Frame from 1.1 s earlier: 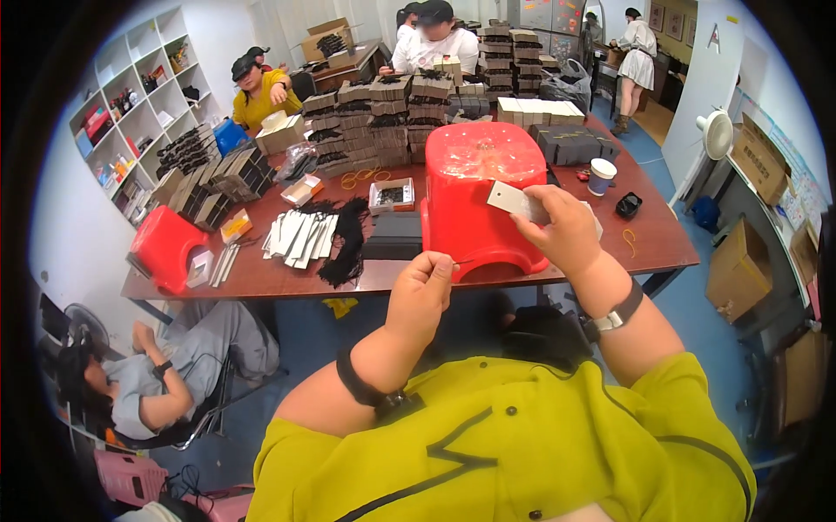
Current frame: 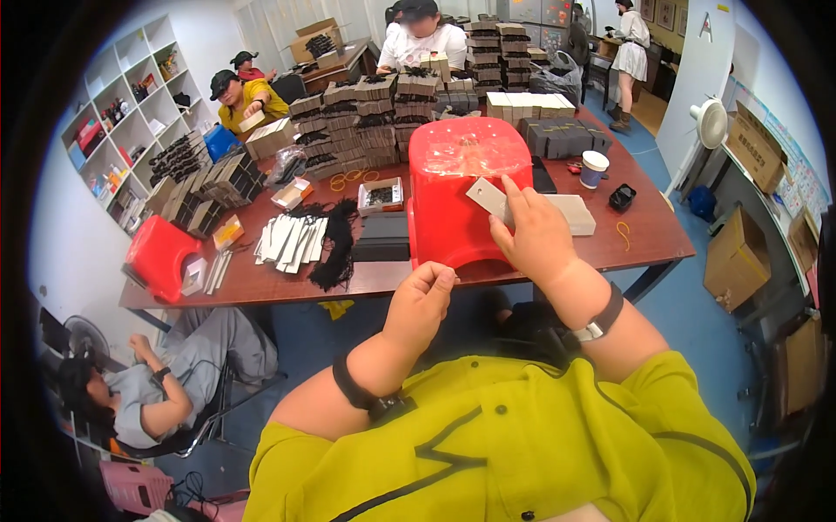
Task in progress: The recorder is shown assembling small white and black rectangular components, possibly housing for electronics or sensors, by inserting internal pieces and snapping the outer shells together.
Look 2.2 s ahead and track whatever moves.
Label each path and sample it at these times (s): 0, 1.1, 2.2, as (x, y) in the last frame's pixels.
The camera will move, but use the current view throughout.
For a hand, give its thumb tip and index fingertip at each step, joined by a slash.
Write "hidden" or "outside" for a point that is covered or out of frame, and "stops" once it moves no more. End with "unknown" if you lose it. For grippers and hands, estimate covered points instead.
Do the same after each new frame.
grey rectangular card tag: (492, 201) (472, 212) (476, 207)
left hand: (449, 270)/(455, 282) (379, 205)/(373, 200) (389, 200)/(390, 199)
right hand: (497, 218)/(507, 178) (533, 238)/(539, 206) (490, 219)/(491, 201)

